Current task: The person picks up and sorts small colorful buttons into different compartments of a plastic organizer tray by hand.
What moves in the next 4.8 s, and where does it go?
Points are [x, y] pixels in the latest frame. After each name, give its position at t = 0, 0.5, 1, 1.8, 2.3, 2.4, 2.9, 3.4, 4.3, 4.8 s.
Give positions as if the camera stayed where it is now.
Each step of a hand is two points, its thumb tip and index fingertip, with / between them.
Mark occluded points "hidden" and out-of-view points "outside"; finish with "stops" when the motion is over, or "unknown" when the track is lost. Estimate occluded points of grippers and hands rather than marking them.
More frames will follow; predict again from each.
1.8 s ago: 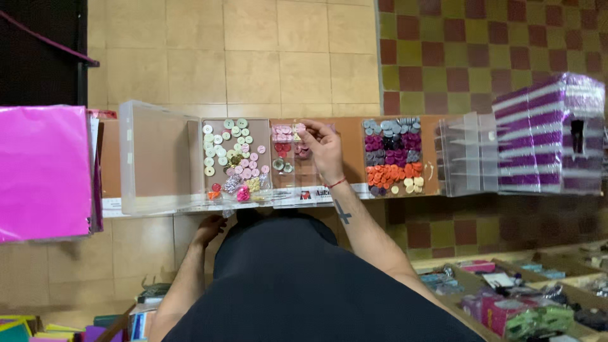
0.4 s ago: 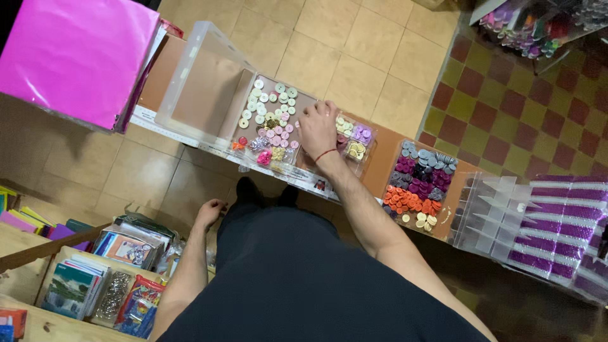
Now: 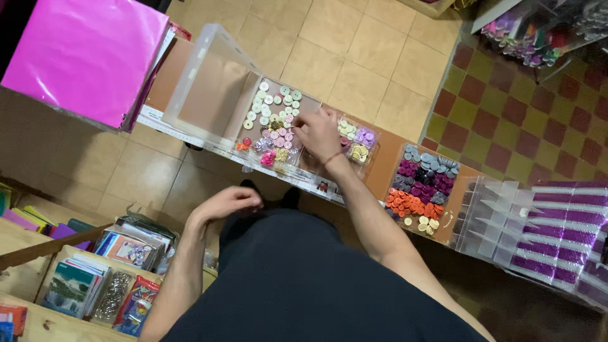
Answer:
small pink button: [295, 127] [311, 141] [326, 142] [325, 129] [335, 131] hidden hidden hidden hidden hidden
left hand: [260, 201]/[262, 208] [306, 140]/[308, 140] [322, 141]/[322, 146] [328, 129]/[326, 135] [331, 136]/[334, 133] [329, 124]/[329, 125] [320, 99]/[317, 102] [273, 166]/[272, 177] [207, 185]/[207, 189] [205, 170]/[206, 173]
right hand: [293, 130]/[295, 126] [307, 145]/[314, 134] [327, 144]/[331, 137] [376, 164]/[378, 154] [384, 169]/[375, 157] [384, 170]/[374, 157] [386, 168]/[374, 157] [314, 137]/[315, 128] [289, 132]/[292, 131] [305, 137]/[304, 139]

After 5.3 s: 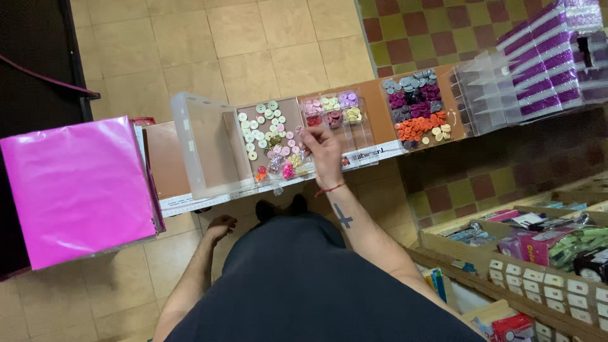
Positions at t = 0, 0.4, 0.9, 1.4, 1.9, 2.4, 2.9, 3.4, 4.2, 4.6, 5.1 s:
small pink button: [299, 130] [302, 138] [325, 107] [322, 92] hidden hidden hidden hidden hidden hidden hidden
small pink button: hidden hidden hidden hidden hidden hidden [296, 118] [318, 115] [315, 93] hidden hidden
left hand: [237, 218]/[238, 221] [240, 219]/[236, 221] [248, 210]/[245, 214] [266, 208]/[265, 212] [293, 205]/[294, 213] [284, 125]/[280, 123] [297, 120]/[293, 119] [320, 115]/[313, 118] [316, 95]/[311, 95] [291, 103]/[286, 103] [292, 130]/[289, 137]
right hand: [303, 132]/[305, 132] [310, 148]/[305, 145] [327, 108]/[332, 105] [326, 92]/[329, 88] [368, 72]/[364, 79] [376, 106]/[365, 102] stops

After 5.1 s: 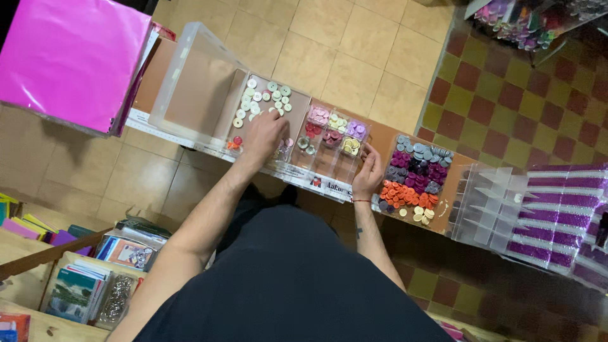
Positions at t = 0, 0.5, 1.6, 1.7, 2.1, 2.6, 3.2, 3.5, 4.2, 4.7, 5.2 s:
small pink button: hidden [293, 121] [326, 156] [331, 144] [332, 120] hidden hidden hidden hidden hidden hidden
small cream button: hidden hidden hidden hidden hidden hidden hidden hidden hidden [298, 140] [316, 156]
left hand: [289, 128]/[282, 133] [292, 123]/[295, 120] [319, 155]/[321, 161] [319, 154]/[320, 152] [275, 193]/[269, 203] [219, 216]/[219, 222] [212, 192]/[212, 194] [192, 197]/[192, 198] [196, 174]/[196, 175] [202, 174]/[202, 175] [213, 174]/[211, 173]
right hand: [375, 154]/[365, 144] [378, 153]/[367, 144] [324, 157]/[327, 148] [331, 146]/[332, 145] [330, 125]/[336, 121] [329, 124]/[326, 119] [278, 144]/[277, 140] [282, 127]/[279, 120] [279, 131]/[280, 127] [293, 141]/[305, 133] [310, 158]/[323, 151]

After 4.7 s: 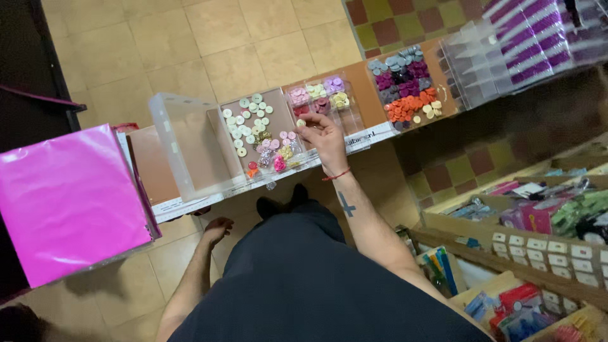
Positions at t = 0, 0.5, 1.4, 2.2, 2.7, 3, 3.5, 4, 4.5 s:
small cream button: [300, 123] [322, 126] [357, 100] [341, 105] [315, 85] hidden hidden hidden hidden
left hand: [235, 219]/[234, 220] [243, 212]/[240, 213] [317, 190]/[315, 196] [344, 107]/[340, 109] [318, 86]/[313, 83] [333, 110]/[333, 110] [302, 191]/[303, 197] [268, 234]/[270, 237] [233, 222]/[236, 222]
right hand: [298, 128]/[301, 114] [319, 131]/[325, 117] [355, 102]/[358, 97] [359, 105]/[359, 99] [366, 104]/[360, 98] [364, 105]/[355, 102] [365, 99]/[360, 97] [306, 127]/[301, 120] [277, 120]/[270, 116]

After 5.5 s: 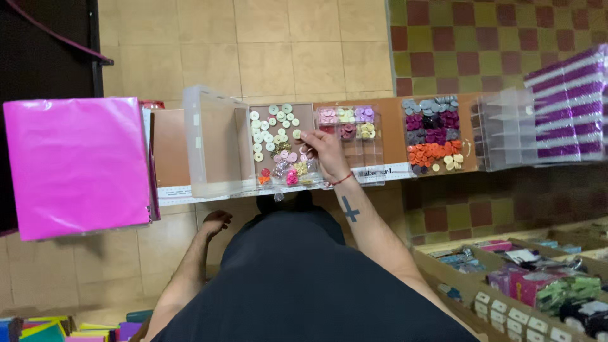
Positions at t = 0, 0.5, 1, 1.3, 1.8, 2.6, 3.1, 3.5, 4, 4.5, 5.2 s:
small cream button: [296, 134] [320, 145] [360, 133] [367, 127] [367, 122] [368, 117] [363, 118] [368, 115] [377, 117] [374, 115] hidden
left hand: [232, 213]/[233, 216] [240, 210]/[240, 213] [266, 209]/[265, 211] [276, 207]/[274, 210] [282, 210]/[281, 212] [285, 209]/[283, 211] [284, 209]/[281, 211] [287, 209]/[281, 212] [285, 206]/[280, 208] stops
right hand: [303, 135]/[299, 136] [326, 146]/[323, 147] [363, 133]/[363, 133] [372, 127]/[372, 128] [370, 120]/[368, 121] [374, 117]/[366, 110] [370, 118]/[361, 111] [376, 114]/[364, 108] [374, 125]/[377, 116] [378, 115]/[371, 109] [369, 105]/[368, 93]

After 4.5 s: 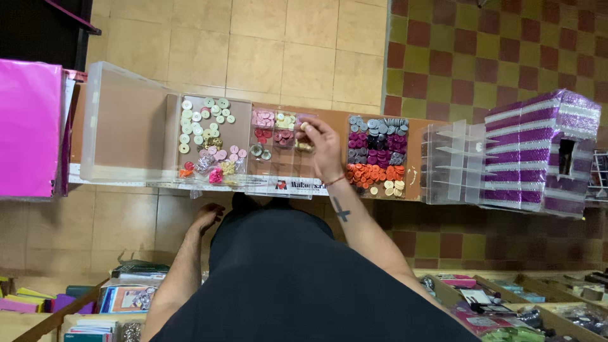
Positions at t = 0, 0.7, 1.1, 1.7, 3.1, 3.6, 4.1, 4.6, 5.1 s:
small cream button: hidden hidden hidden hidden [199, 128] [230, 143] [265, 140] [290, 121] hidden
left hand: [224, 205]/[224, 207] [223, 208]/[224, 210] [220, 210]/[220, 213] [191, 217]/[191, 219] [164, 200]/[166, 203] [168, 202]/[171, 203] [184, 202]/[185, 205] [207, 206]/[209, 209] [214, 218]/[213, 221]
right hand: [307, 126]/[302, 119] [303, 114]/[305, 101] [274, 152]/[271, 141] [226, 135]/[220, 120] [197, 137]/[201, 123] [231, 146]/[230, 142] [264, 143]/[272, 140] [286, 127]/[293, 116] [278, 140]/[278, 133]

